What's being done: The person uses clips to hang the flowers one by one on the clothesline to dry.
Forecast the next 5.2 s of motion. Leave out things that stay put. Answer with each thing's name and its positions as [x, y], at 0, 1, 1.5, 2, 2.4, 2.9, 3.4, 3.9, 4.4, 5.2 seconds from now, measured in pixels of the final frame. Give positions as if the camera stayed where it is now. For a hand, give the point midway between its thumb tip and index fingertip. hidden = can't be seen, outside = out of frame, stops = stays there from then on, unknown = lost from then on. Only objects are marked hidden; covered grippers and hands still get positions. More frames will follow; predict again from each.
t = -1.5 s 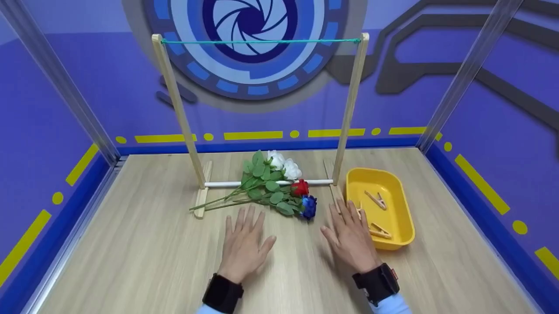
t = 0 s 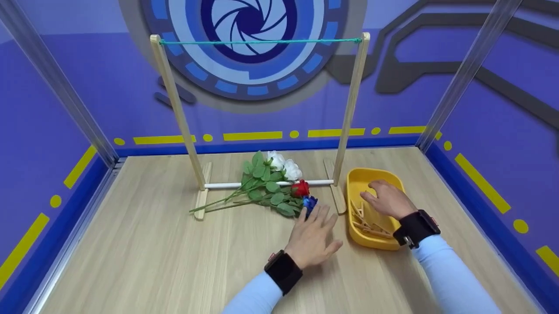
pale pink clothespin: hidden [370, 195] [371, 193] [357, 183] [332, 184] [310, 199] [303, 205] stops
left hand: [341, 229] [343, 227] [338, 226] [328, 219] [318, 214] [310, 215] [310, 217] [305, 216] [306, 218] [308, 222]
right hand: [367, 193] [370, 207] [370, 204] [360, 194] [336, 198] [315, 210] [306, 208] stops

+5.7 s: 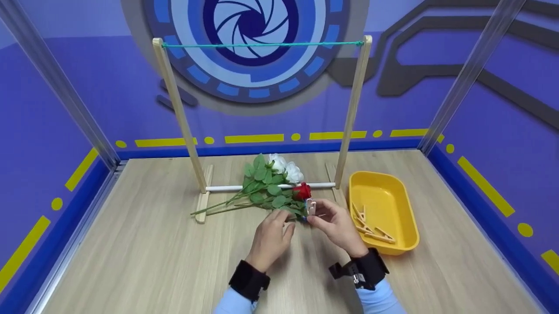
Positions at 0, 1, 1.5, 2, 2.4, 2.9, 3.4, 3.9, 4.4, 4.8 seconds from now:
white rose with leafy stem: [259, 190] [259, 190] [259, 190] [259, 186] [261, 183] [278, 193] [281, 219] [284, 232] [284, 237] [283, 240]
left hand: [296, 224] [259, 199] [255, 197] [255, 191] [257, 188] [270, 201] [277, 224] [281, 235] [279, 240] [276, 242]

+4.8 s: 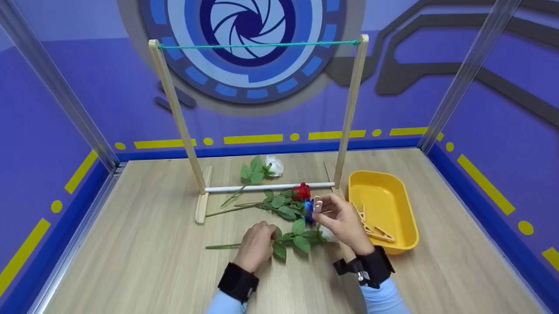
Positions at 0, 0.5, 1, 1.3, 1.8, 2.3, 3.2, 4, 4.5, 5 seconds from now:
white rose with leafy stem: [282, 241] [281, 250] [281, 250] [281, 250] [281, 248] [281, 238] [278, 221] [290, 203] [304, 178] [312, 164]
pale pink clothespin: [317, 205] [317, 205] [317, 206] [317, 206] [318, 205] [317, 205] [319, 203] [337, 183] [341, 155] [340, 134]
left hand: [275, 242] [267, 241] [250, 245] [243, 249] [243, 246] [246, 233] [248, 209] [274, 176] [298, 153] [312, 138]
right hand: [317, 213] [317, 213] [317, 213] [317, 213] [317, 212] [317, 212] [319, 209] [335, 189] [339, 161] [339, 135]

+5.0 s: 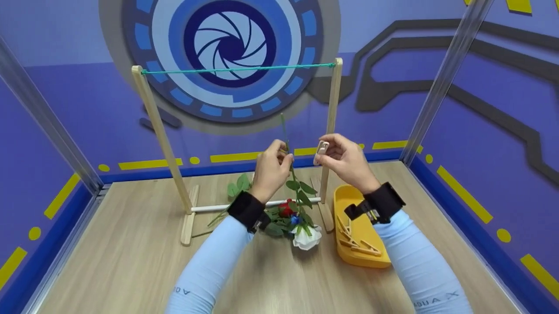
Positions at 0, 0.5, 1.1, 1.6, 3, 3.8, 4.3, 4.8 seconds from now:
white rose with leafy stem: [295, 181] [301, 163] [304, 150] [304, 143] [303, 137] [312, 137] stops
pale pink clothespin: [321, 152] [321, 124] [323, 88] [328, 65] [321, 57] [316, 66] stops
left hand: [294, 156] [301, 138] [305, 125] [306, 119] [304, 111] [311, 111] stops
right hand: [320, 152] [321, 126] [323, 88] [328, 63] [320, 59] [315, 67] stops

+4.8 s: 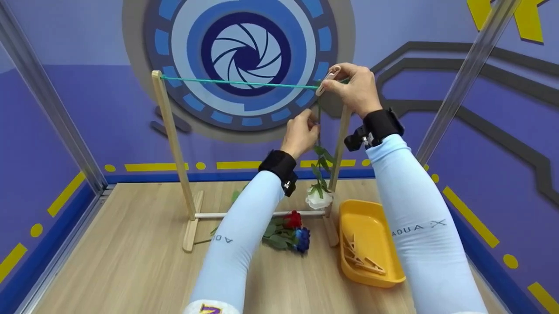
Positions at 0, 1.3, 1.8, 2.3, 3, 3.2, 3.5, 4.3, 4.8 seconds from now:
left hand: [321, 127] [285, 173] [278, 193] [271, 216] [265, 236] [266, 240] [268, 243] [280, 248] [299, 252]
right hand: [330, 82] [346, 127] [333, 177] [321, 208] [319, 229] [319, 231] [320, 234] [330, 238] [348, 236]

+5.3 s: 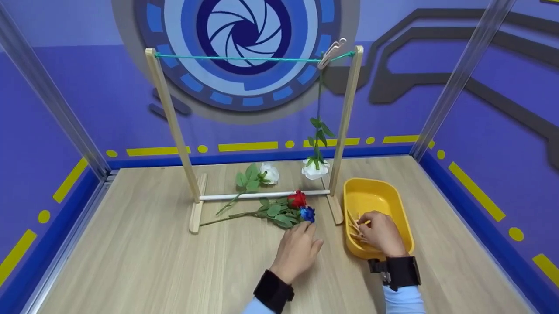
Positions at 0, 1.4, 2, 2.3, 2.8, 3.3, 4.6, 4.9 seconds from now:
tan clothespin: [359, 236] [356, 227] [344, 209] [328, 209] [304, 220] [307, 220] stops
left hand: [321, 233] [318, 232] [314, 230] [309, 230] [307, 230] [310, 230] [300, 233] [284, 224]
right hand: [361, 228] [356, 232] [345, 216] [330, 219] [307, 229] stops

